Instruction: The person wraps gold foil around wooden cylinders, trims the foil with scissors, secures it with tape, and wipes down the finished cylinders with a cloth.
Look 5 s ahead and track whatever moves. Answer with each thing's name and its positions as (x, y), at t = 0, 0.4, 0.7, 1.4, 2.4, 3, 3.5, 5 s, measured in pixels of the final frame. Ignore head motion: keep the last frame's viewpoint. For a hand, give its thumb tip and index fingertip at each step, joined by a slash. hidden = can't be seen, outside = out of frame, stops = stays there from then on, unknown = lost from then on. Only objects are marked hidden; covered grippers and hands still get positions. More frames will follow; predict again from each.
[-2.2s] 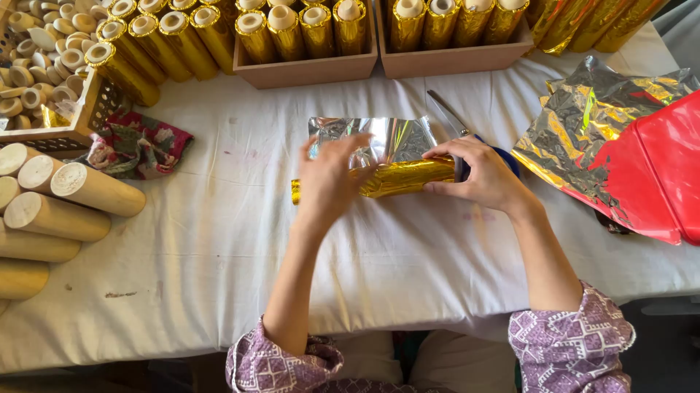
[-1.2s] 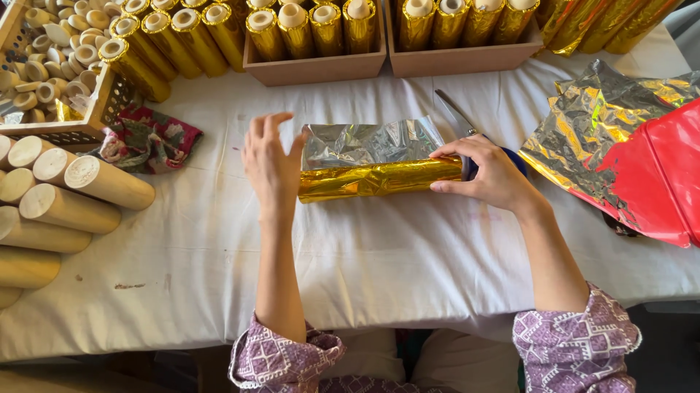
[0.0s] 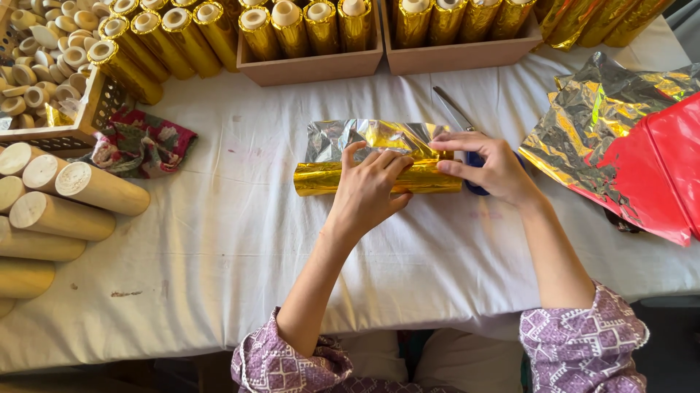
left hand: (410, 194)/(409, 162) (410, 195)/(408, 163) (410, 199)/(409, 168) (406, 177)/(408, 164) (406, 191)/(401, 162) (399, 183)/(394, 168) (397, 177)/(392, 164) (400, 180)/(403, 147)
right hand: (441, 169)/(434, 145) (451, 154)/(459, 104) (443, 159)/(453, 106) (437, 186)/(434, 134) (439, 175)/(433, 144) (434, 176)/(435, 150) (423, 194)/(419, 158) (426, 176)/(420, 142)

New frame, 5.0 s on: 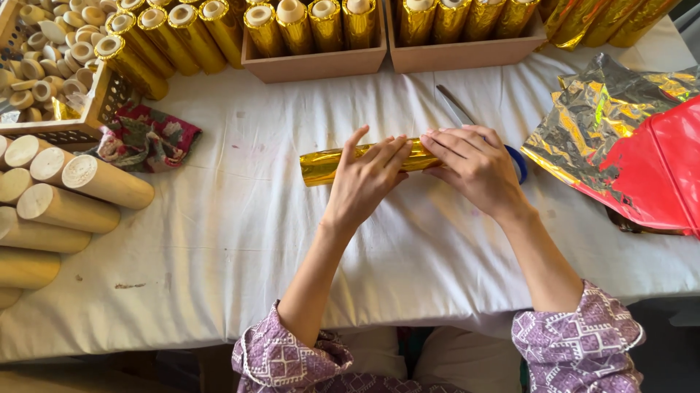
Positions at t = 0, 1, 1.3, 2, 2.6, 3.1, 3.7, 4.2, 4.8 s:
right hand: (429, 171)/(423, 137) (426, 176)/(423, 139) (429, 167)/(421, 142) (428, 165)/(420, 142) (424, 170)/(422, 134) (425, 166)/(418, 142) (427, 158)/(436, 131) outside outside

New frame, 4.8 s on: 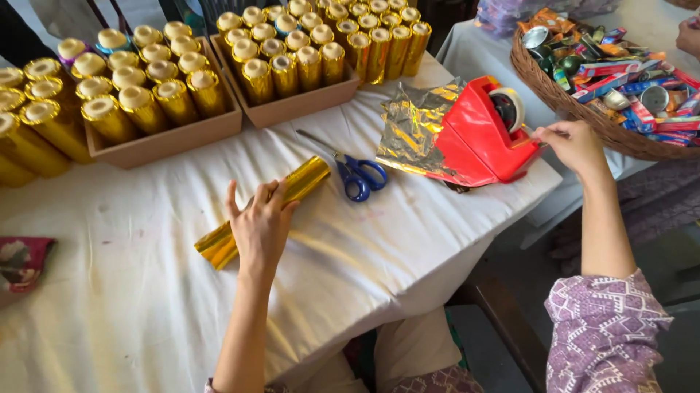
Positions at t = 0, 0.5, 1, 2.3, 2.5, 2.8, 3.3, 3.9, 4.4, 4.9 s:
piece of clear tape: (529, 132) (522, 131) (524, 131) (529, 137) (530, 140) (533, 145) (532, 147) (531, 158) (543, 167) (297, 163)
right hand: (539, 131)/(539, 132) (531, 133)/(530, 132) (531, 133)/(530, 133) (541, 142)/(556, 140) (544, 144)/(559, 142) (547, 149)/(561, 150) (543, 154)/(558, 153) (540, 159)/(561, 160) (548, 160)/(567, 166) (296, 160)/(311, 145)

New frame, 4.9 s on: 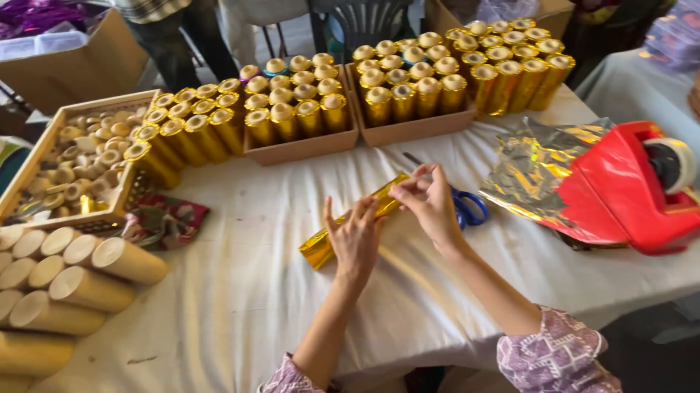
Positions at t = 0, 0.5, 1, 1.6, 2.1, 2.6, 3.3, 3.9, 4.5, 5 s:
gold foil-wrapped cylinder: (357, 219) (353, 212) (353, 212) (353, 213) (355, 213) (357, 212) (358, 212) (355, 213) (349, 208) (347, 199)
piece of clear tape: (401, 188) (396, 193) (399, 197) (400, 200) (396, 201) (396, 199) hidden hidden hidden hidden
left hand: (384, 217)/(376, 198) (372, 208)/(380, 178) (375, 211)/(388, 182) (374, 211)/(390, 183) (375, 209)/(385, 181) (383, 213)/(352, 169) (381, 213)/(348, 167) (379, 215)/(349, 169) (357, 210)/(365, 173) (351, 210)/(345, 173)
right hand: (400, 185)/(417, 174) (399, 192)/(419, 186) (400, 195)/(418, 190) (398, 198)/(415, 194) (392, 199)/(412, 198) (394, 203)/(408, 203) (402, 209)/(380, 187) (411, 203)/(394, 186) (391, 212)/(381, 175) (389, 208)/(388, 166)

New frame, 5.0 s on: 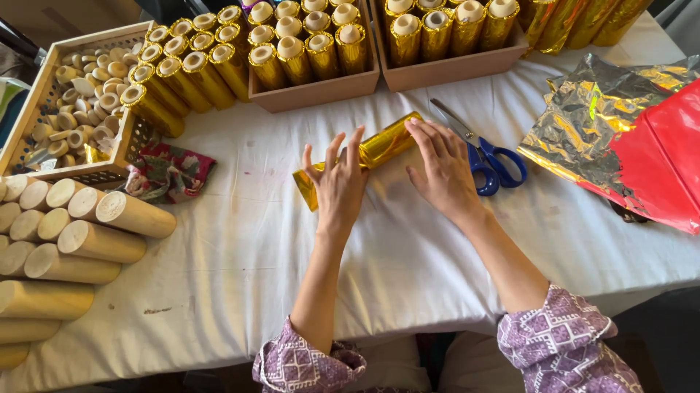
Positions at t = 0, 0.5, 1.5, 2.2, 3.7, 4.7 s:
gold foil-wrapped cylinder: (361, 158) (413, 128) (424, 113) (418, 108) (417, 111) (420, 113)
left hand: (366, 170)/(360, 129) (380, 165)/(400, 185) (365, 153)/(350, 135) (415, 63)/(405, 58) (432, 99)/outside (432, 86)/(414, 72)
right hand: (409, 169)/(409, 122) (412, 156)/(433, 122) (406, 176)/(428, 142) stops

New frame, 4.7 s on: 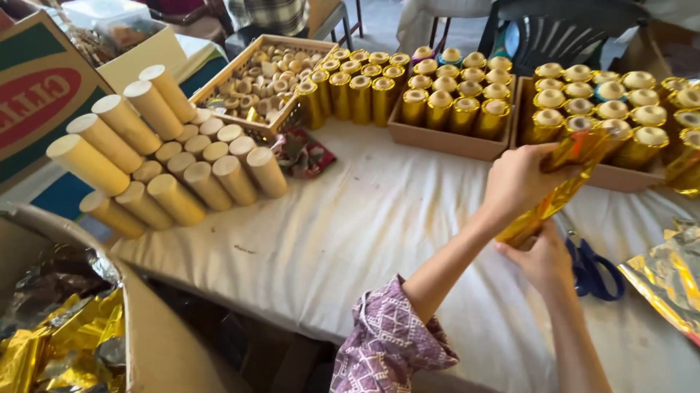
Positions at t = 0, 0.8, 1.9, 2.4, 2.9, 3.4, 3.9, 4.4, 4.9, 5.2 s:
gold foil-wrapped cylinder: (550, 191) (545, 193) (556, 197) (559, 199) (569, 199) (567, 199) (565, 204) stops
blue-handled scissors: (574, 239) (574, 239) (606, 311) (639, 296) (697, 270) (696, 249) (675, 222) (659, 214) (648, 210) (646, 210)
left hand: (584, 170)/(567, 155) (577, 152)/(571, 126) (589, 167)/(584, 134) (601, 175)/(592, 130) (605, 171)/(594, 129) (600, 173)/(595, 126) (600, 168)/(603, 146) (600, 167)/(599, 155) stops
right hand: (501, 244)/(535, 218) (607, 317)/(608, 300) (630, 360)/(636, 347) unknown

